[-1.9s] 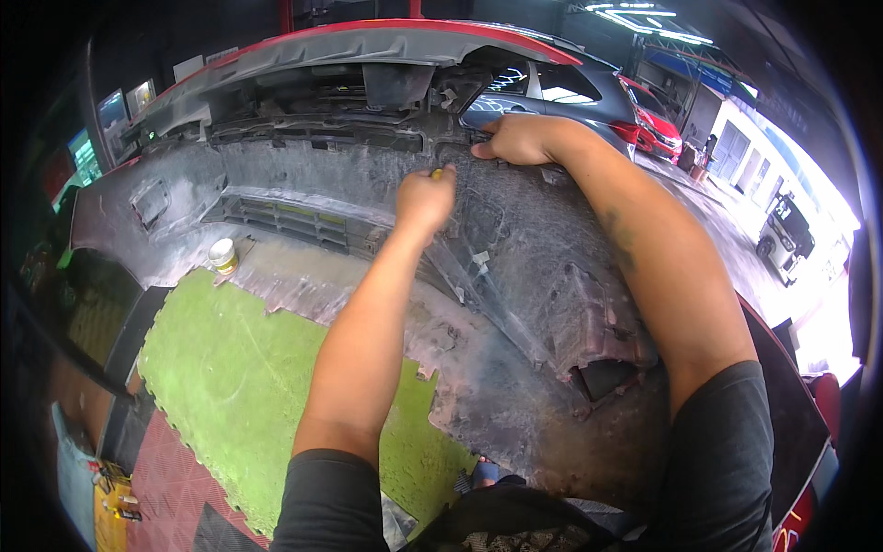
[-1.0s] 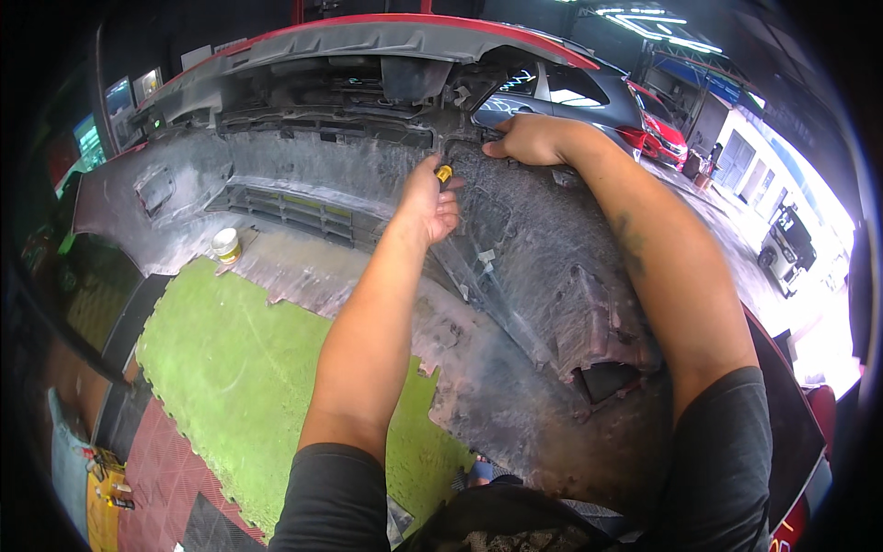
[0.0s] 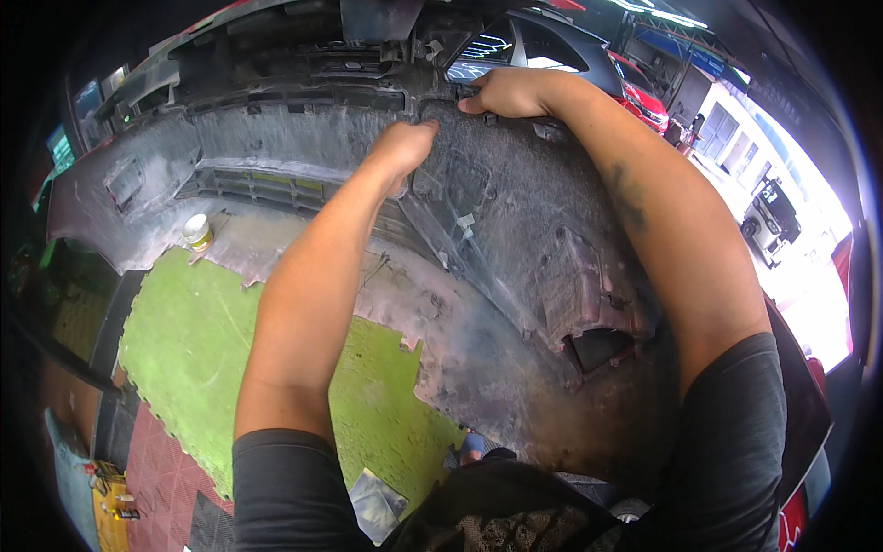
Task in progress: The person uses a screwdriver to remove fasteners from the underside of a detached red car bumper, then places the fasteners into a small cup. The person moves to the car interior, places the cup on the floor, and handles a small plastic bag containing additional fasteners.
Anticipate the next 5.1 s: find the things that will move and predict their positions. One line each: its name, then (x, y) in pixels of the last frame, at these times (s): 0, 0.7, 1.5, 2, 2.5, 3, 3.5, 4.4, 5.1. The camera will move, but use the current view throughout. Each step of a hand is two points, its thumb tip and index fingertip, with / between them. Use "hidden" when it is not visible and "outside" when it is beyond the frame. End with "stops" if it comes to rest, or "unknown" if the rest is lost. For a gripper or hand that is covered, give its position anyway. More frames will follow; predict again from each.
yellow and black stubby screwdriver: hidden hidden (341, 272) (338, 270) (376, 234) (381, 170) (425, 107) (460, 102) (450, 107)
left hand: (436, 120)/(425, 146) (432, 114)/(425, 145) (324, 263)/(351, 266) (321, 255)/(348, 259) (395, 221)/(403, 230) (416, 157)/(415, 161) (457, 100)/(452, 105) (467, 106)/(452, 99) (473, 98)/(449, 118)
right hand: (458, 112)/(473, 90) (473, 65)/(482, 75) (392, 285)/(379, 267) (399, 267)/(390, 256) (412, 233)/(412, 216) (513, 83)/(514, 62) (488, 86)/(495, 90) (490, 93)/(483, 94) (488, 92)/(485, 96)

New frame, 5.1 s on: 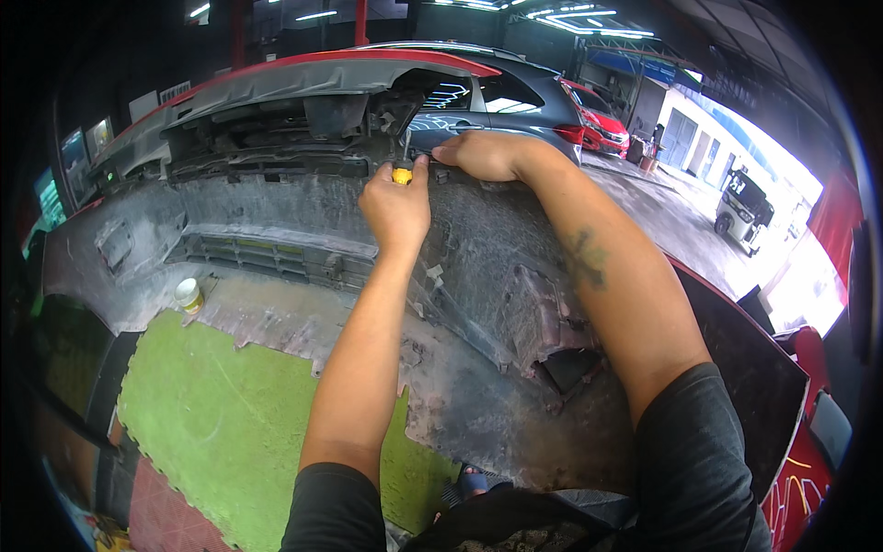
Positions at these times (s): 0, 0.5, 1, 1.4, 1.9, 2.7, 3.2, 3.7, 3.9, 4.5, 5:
yellow and black stubby screwdriver: (403, 171) (410, 179) (399, 210) (401, 193) (382, 187) (409, 195) (396, 174) (402, 174) (391, 171) (412, 171) (399, 173)
left hand: (422, 160)/(404, 181) (417, 170)/(402, 167) (383, 196)/(398, 216) (389, 178)/(391, 208) (400, 167)/(387, 180) (418, 200)/(427, 172) (416, 162)/(390, 172) (416, 167)/(384, 159) (414, 159)/(390, 175) (411, 151)/(421, 193) (370, 176)/(375, 165)
right hand: (434, 153)/(434, 155) (432, 155)/(430, 159) (434, 153)/(439, 151) (429, 153)/(435, 154) (427, 151)/(431, 152) (429, 177)/(412, 169) (421, 174)/(406, 163) (430, 169)/(420, 162) (425, 171)/(414, 161) (427, 170)/(407, 160) (433, 182)/(404, 164)

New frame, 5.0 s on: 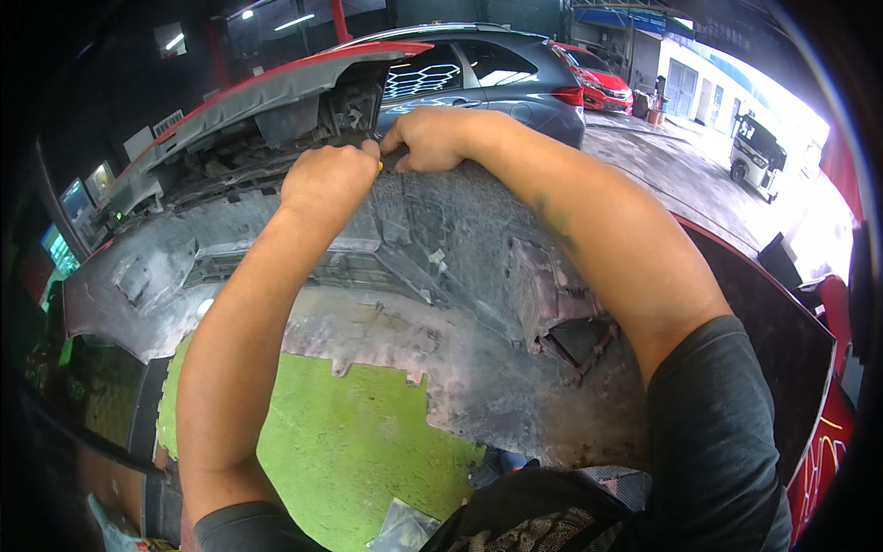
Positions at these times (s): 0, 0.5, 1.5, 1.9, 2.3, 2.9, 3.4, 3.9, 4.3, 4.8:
yellow and black stubby screwdriver: (378, 166) (383, 168) (376, 163) (382, 163) (375, 161) (275, 450) (397, 548) outside outside outside
handful of small metal screws: hidden hidden hidden hidden hidden hidden hidden outside outside (245, 551)
left hand: (349, 174)/(352, 163) (379, 151)/(406, 181) (396, 158)/(370, 174) (395, 164)/(370, 176) (386, 159)/(367, 179) (261, 442)/(284, 452) (375, 538)/(408, 549) outside outside (233, 532)/(248, 539)
right hand: (413, 168)/(383, 156) (410, 157)/(391, 150) (426, 152)/(395, 137) (425, 154)/(399, 140) (433, 146)/(399, 134) (384, 157)/(384, 110) outside/(403, 534) (451, 546)/(443, 549) outside outside

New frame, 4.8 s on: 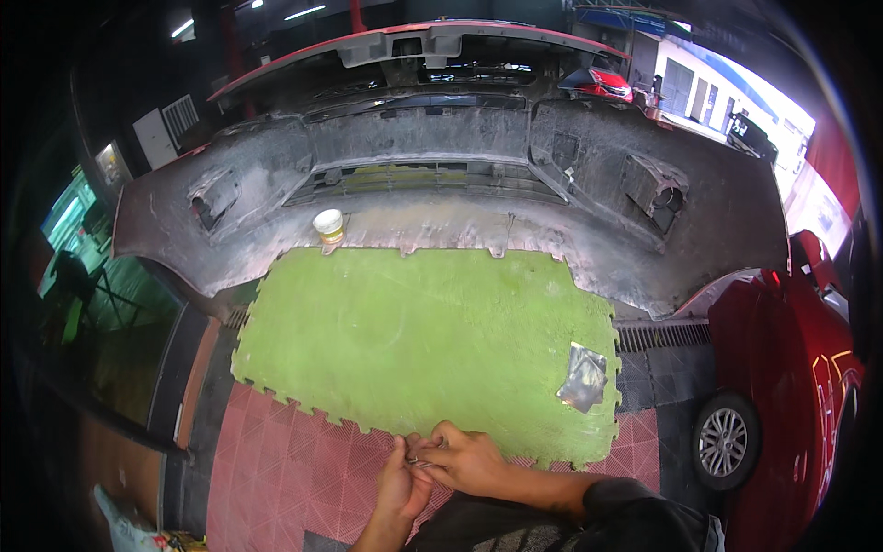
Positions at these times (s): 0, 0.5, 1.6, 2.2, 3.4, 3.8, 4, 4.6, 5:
yellow and black stubby screwdriver: (430, 454) (391, 401) (306, 332) (330, 280) (412, 164) (415, 101) stops
handful of small metal screws: (411, 460) (377, 401) hidden hidden hidden hidden hidden hidden hidden
left hand: (394, 438)/(418, 439) (361, 370)/(387, 379) (309, 317)/(306, 325) (332, 263)/(328, 276) (252, 116)/(246, 115) (268, 121)/(252, 119) stops
right hand: (427, 469)/(421, 455) (386, 406)/(380, 392) (298, 333)/(302, 319) (322, 280)/(328, 263) (401, 164)/(411, 148) (404, 106)/(413, 97) (413, 106)/(419, 98) (418, 105)/(423, 99) (417, 100)/(417, 86)

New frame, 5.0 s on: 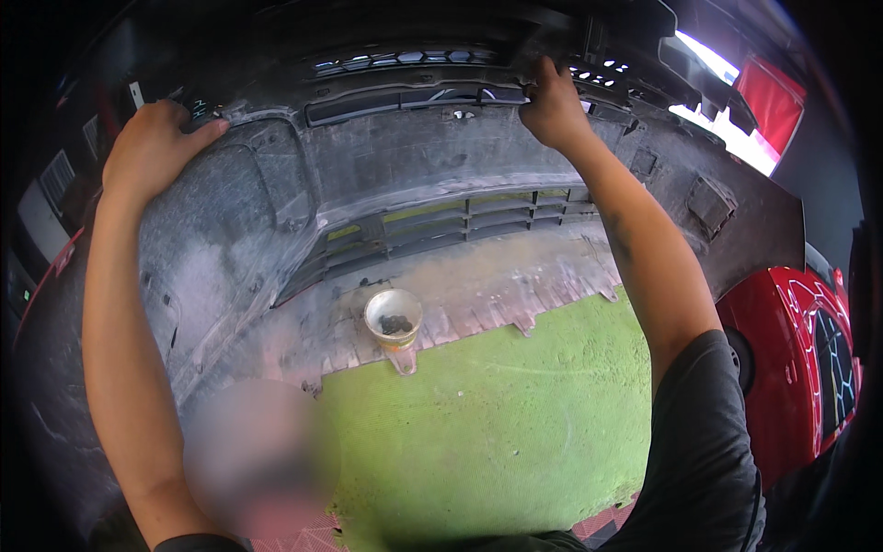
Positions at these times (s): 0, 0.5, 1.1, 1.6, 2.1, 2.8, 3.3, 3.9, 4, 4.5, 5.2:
yellow and black stubby screwdriver: (530, 91) (534, 100) hidden hidden hidden hidden hidden hidden (542, 173) (528, 405) (426, 494)
left hand: (219, 124)/(173, 142) (221, 125)/(175, 138) (218, 124)/(177, 131) (219, 123)/(179, 133) (219, 124)/(179, 132) (221, 126)/(182, 131) (219, 128)/(181, 135) (219, 127)/(178, 130) (219, 130)/(177, 132) (157, 162)/(123, 171) (387, 455)/(425, 451)
right hand: (530, 95)/(528, 71) (526, 94)/(545, 84) (525, 95)/(546, 81) (520, 93)/(540, 84) (519, 96)/(540, 82) (518, 90)/(535, 88) (527, 91)/(534, 91) (532, 122)/(541, 114) (532, 173)/(544, 168) (522, 408)/(526, 410) (418, 502)/(419, 489)

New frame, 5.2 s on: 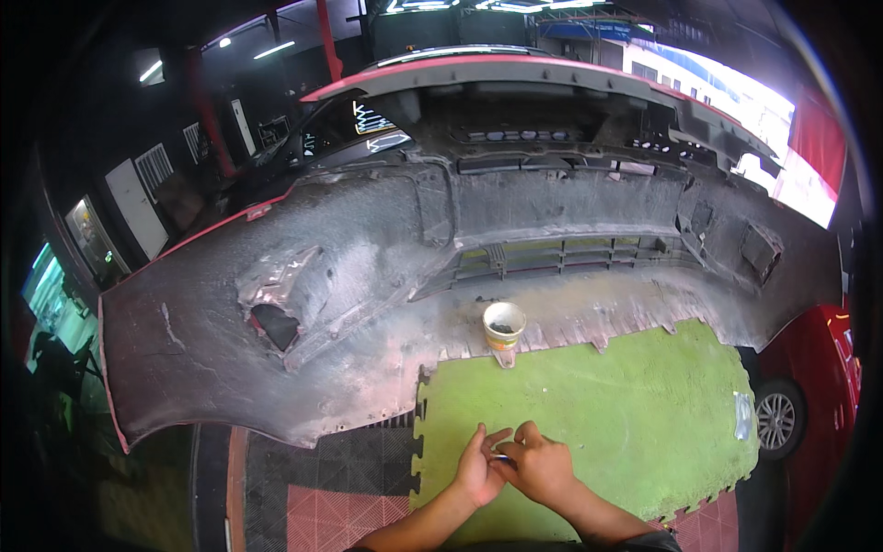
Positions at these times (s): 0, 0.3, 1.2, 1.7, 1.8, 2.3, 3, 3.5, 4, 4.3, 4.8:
yellow and black stubby screwdriver: (508, 458) (507, 476) (499, 534) (363, 516) (353, 513) (337, 512) (329, 510) (397, 502) (474, 421) (462, 413) (465, 383)
handful of small metal screws: (488, 455) (485, 474) hidden hidden hidden hidden hidden hidden hidden hidden hidden
single small metal screw: hidden hidden hidden hidden hidden hidden (329, 482) (386, 471) (463, 381) (454, 374) (457, 339)
left hand: (481, 428)/(511, 431) (474, 442)/(505, 446) (467, 514)/(473, 524) (353, 484)/(362, 487) (345, 480)/(353, 486) (330, 473)/(335, 480) (325, 482)/(324, 487) (389, 463)/(388, 466) (384, 159)/(366, 149) (429, 118)/(416, 100) (437, 108)/(425, 91)
right hand: (500, 465)/(503, 453) (503, 483)/(498, 474) (476, 530)/(481, 521) (362, 518)/(353, 496) (354, 514)/(344, 494) (333, 510)/(325, 489) (322, 509)/(321, 485) (381, 501)/(384, 472) (463, 419)/(470, 385) (453, 410)/(463, 380) (455, 379)/(465, 345)

